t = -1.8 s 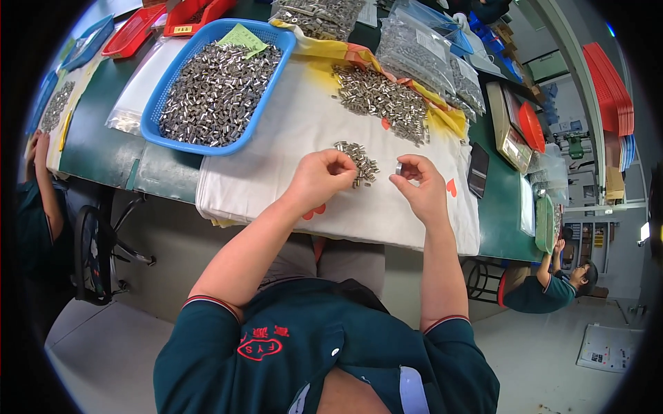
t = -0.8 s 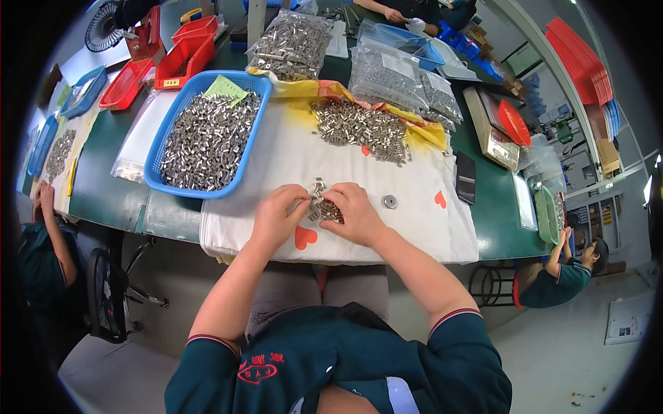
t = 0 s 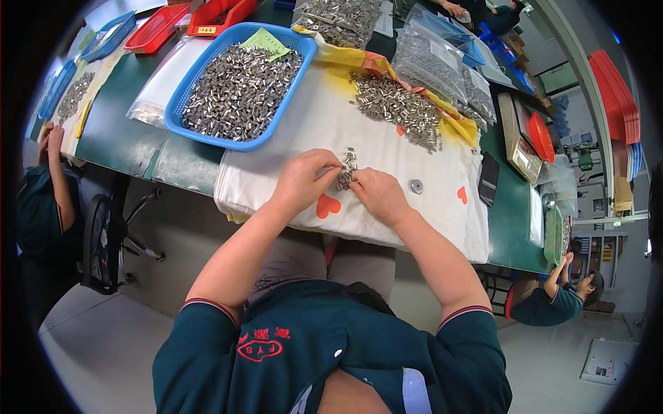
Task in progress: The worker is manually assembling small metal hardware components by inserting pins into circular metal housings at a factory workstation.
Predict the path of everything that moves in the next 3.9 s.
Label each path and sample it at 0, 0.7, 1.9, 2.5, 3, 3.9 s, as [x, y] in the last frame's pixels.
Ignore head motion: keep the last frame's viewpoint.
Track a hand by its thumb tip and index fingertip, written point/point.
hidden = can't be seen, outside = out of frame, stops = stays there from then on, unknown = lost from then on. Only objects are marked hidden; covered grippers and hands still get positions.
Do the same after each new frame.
small bunch of metal pins: [349, 180] [277, 107] hidden hidden hidden hidden
left hand: [335, 169]/[335, 166] [324, 178]/[324, 172] [347, 245]/[351, 251] [350, 238]/[355, 241] [365, 228]/[376, 233] [369, 227]/[387, 239]
right hand: [351, 187]/[356, 180] [318, 108]/[320, 120] [363, 192]/[370, 178] [370, 206]/[373, 200] [367, 204]/[371, 196] [359, 264]/[358, 256]

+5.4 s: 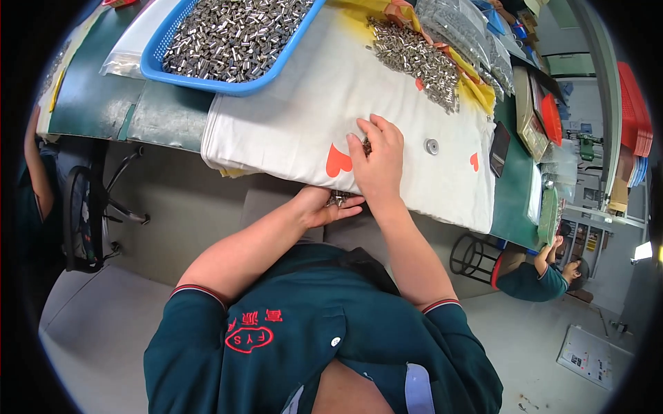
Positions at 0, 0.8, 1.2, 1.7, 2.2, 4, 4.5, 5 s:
round metal ring housing: [432, 147] [432, 147] [432, 147] [432, 147] [432, 147] [432, 147] [424, 144] [440, 129]
handful of metal pins: [352, 176] [346, 205] [349, 206] [355, 207] [332, 178] outside hidden hidden
left hand: [341, 170]/[357, 176] [352, 179]/[367, 184] [353, 179]/[371, 188] [358, 186]/[373, 192] [326, 137]/[345, 147] [223, 2]/outside [338, 64]/[352, 49] [433, 110]/[437, 121]
right hand: [360, 137]/[367, 125] [352, 183]/[355, 175] [351, 223]/[349, 214] [372, 220]/[372, 205] [440, 215]/[439, 202] unknown

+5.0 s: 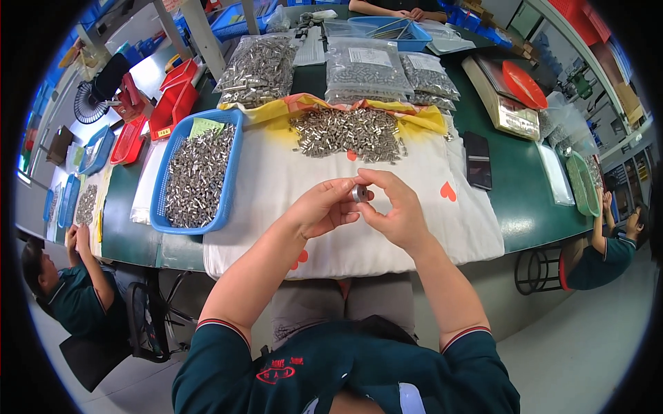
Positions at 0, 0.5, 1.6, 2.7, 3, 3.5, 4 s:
round metal ring housing: [359, 194] [337, 190] [335, 181] [332, 179] [332, 180] [339, 188] [345, 197]
left hand: [348, 180]/[365, 183] [329, 181]/[343, 180] [333, 185]/[338, 175] [330, 187]/[335, 172] [330, 187]/[336, 174] [336, 195]/[343, 183] [344, 211]/[349, 194]
right hand: [364, 205]/[360, 174] [352, 131]/[345, 120] [362, 186]/[356, 186] [342, 182]/[339, 176] [342, 183]/[339, 177] [355, 166]/[353, 163] [354, 173]/[354, 171]

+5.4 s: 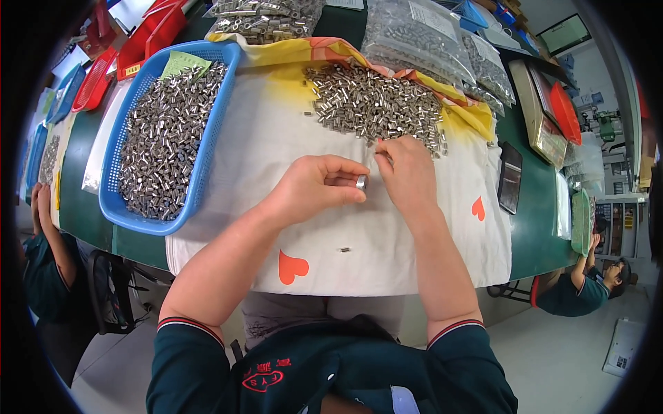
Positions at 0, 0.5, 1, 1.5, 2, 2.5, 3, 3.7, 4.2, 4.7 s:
round metal ring housing: [362, 183] [358, 175] [365, 187] [363, 183] [359, 174] [356, 178] [356, 188] [352, 186] [362, 210] [368, 213]
left hand: [359, 196]/[365, 175] [356, 186]/[360, 166] [361, 198]/[366, 176] [357, 196]/[364, 175] [358, 185]/[361, 165] [354, 191]/[358, 168] [352, 199]/[356, 178] [349, 198]/[355, 178] [356, 223]/[365, 204] [360, 225]/[368, 206]
right hand: [382, 155]/[384, 147] [373, 183]/[371, 175] [374, 180]/[376, 174] [388, 160]/[387, 154] [376, 180]/[373, 174] [370, 184]/[370, 177] [495, 155]/[512, 146] [493, 167]/[523, 166] [435, 156]/[431, 145] [436, 162]/[437, 160]

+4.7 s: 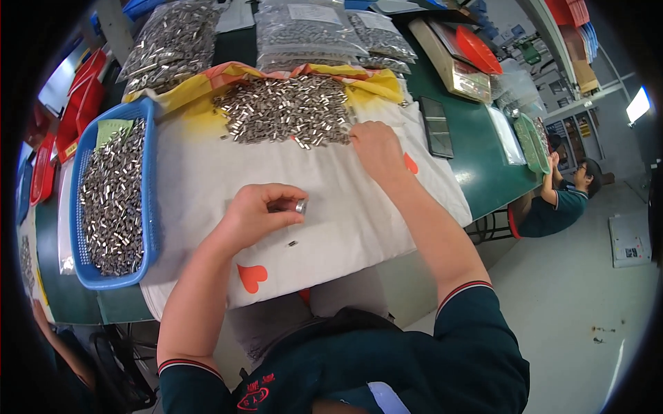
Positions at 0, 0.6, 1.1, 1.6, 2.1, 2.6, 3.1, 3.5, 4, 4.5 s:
round metal ring housing: [301, 206] [278, 171] [279, 175] [282, 184] [291, 187] [283, 174] [285, 181] [289, 183] [282, 174] [282, 177]
left hand: [298, 219]/[300, 200] [278, 182]/[277, 162] [281, 186]/[278, 165] [284, 196]/[282, 174] [290, 200]/[291, 180] [283, 185]/[282, 165] [289, 192]/[286, 174] [288, 197]/[288, 176] [283, 185]/[281, 166] [284, 188]/[281, 169]
right hand: [354, 138]/[355, 137] [304, 167]/[297, 160] [293, 179]/[292, 175] [296, 183]/[294, 173] [311, 147]/[309, 140] [296, 178]/[291, 175] [298, 177]/[297, 171] [316, 150]/[319, 149] [297, 178]/[293, 174] [293, 181]/[294, 176]

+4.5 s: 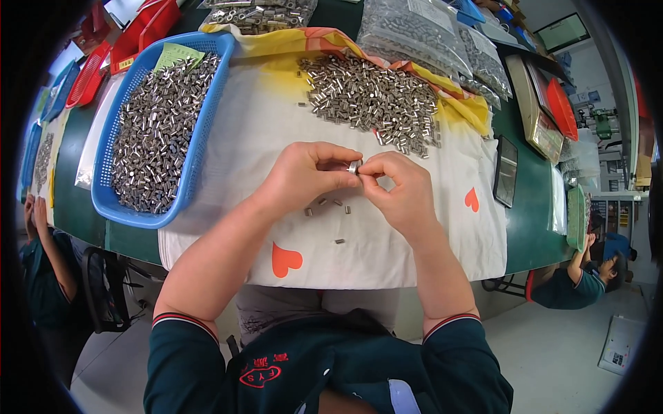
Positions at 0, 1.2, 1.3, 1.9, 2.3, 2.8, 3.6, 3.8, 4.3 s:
round metal ring housing: [354, 168] [355, 166] [354, 166] [361, 176] [359, 174] [356, 171] [340, 168] [338, 162] [340, 163]
left hand: [353, 180]/[354, 159] [353, 178]/[355, 159] [353, 179]/[354, 160] [356, 191]/[361, 171] unknown
right hand: [365, 177]/[368, 172] [368, 173]/[368, 169] [368, 173]/[368, 169] [381, 140]/[384, 138] [366, 175]/[367, 171] [368, 179]/[369, 172] [374, 152]/[377, 149] [358, 168]/[360, 165] [354, 171]/[357, 168]

